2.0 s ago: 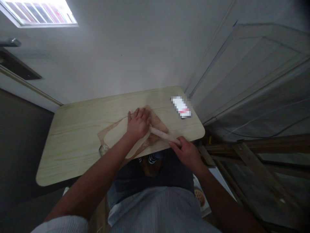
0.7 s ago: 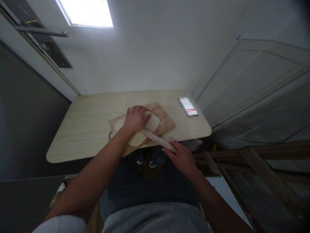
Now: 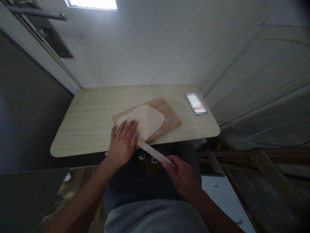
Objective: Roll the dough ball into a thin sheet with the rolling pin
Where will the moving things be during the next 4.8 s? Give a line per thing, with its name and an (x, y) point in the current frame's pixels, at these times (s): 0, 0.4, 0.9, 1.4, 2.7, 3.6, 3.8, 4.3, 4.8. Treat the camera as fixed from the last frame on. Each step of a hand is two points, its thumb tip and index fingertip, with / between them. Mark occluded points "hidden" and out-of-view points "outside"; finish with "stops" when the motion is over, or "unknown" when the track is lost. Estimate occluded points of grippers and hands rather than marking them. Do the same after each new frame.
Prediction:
wooden rolling pin: (152, 151) (154, 145) (152, 151) (160, 144) (155, 120) (151, 112) (150, 111) (150, 107) (150, 105)
wooden cutting board with metal handle: (146, 124) (146, 124) (146, 124) (148, 124) (155, 132) (153, 130) stops
flattened dough sheet: (142, 122) (142, 122) (142, 122) (140, 123) (148, 125) stops
left hand: (135, 136)/(138, 123) (141, 128)/(144, 116) (137, 135)/(138, 123) (130, 150)/(126, 138) (132, 126)/(130, 118) (140, 109)/(138, 103) (140, 105)/(137, 98) (140, 99)/(139, 94) (139, 93)/(140, 93)
right hand: (165, 164)/(164, 163) (171, 152)/(172, 149) (164, 162)/(165, 162) (171, 155)/(172, 152) (166, 132)/(166, 130) (163, 114)/(163, 108) (161, 110)/(163, 105) (160, 104)/(161, 103) (160, 98)/(161, 99)

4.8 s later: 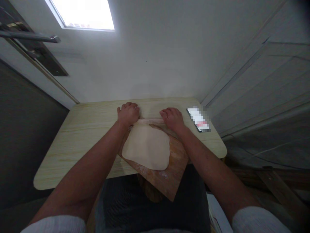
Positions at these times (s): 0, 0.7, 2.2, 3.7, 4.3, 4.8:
wooden rolling pin: (151, 121) (151, 131) (148, 151) (158, 139) (160, 130) (159, 130)
left hand: (138, 109)/(139, 108) (139, 122)/(139, 118) (122, 139)/(124, 134) (147, 124)/(146, 117) (150, 113)/(149, 109) (149, 115)/(148, 113)
right hand: (161, 113)/(162, 114) (164, 132)/(164, 126) (165, 161)/(164, 154) (172, 145)/(171, 140) (174, 130)/(173, 127) (174, 131)/(172, 129)

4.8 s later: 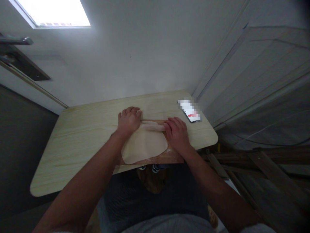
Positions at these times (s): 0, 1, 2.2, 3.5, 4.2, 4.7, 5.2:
wooden rolling pin: (152, 126) (151, 136) (150, 123) (148, 144) (149, 131) (150, 139) (150, 131)
left hand: (140, 112)/(140, 110) (138, 125)/(136, 118) (137, 103)/(135, 104) (144, 143)/(140, 133) (144, 118)/(141, 111) (147, 134)/(141, 123) (144, 116)/(140, 111)
right hand: (166, 126)/(164, 124) (166, 136)/(167, 129) (164, 113)/(164, 114) (163, 145)/(165, 139) (162, 120)/(164, 118) (165, 134)/(168, 129) (165, 122)/(166, 120)

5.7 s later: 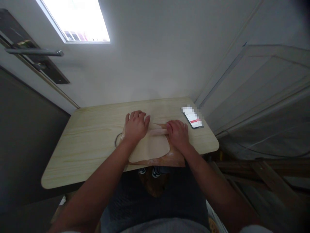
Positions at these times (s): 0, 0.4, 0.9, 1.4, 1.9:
left hand: (149, 117)/(147, 116) (150, 134)/(145, 124) (149, 119)/(146, 114) (148, 114)/(146, 114) (145, 133)/(142, 125)
right hand: (168, 125)/(167, 125) (169, 132)/(168, 128) (167, 124)/(167, 121) (165, 126)/(166, 124) (165, 141)/(166, 133)

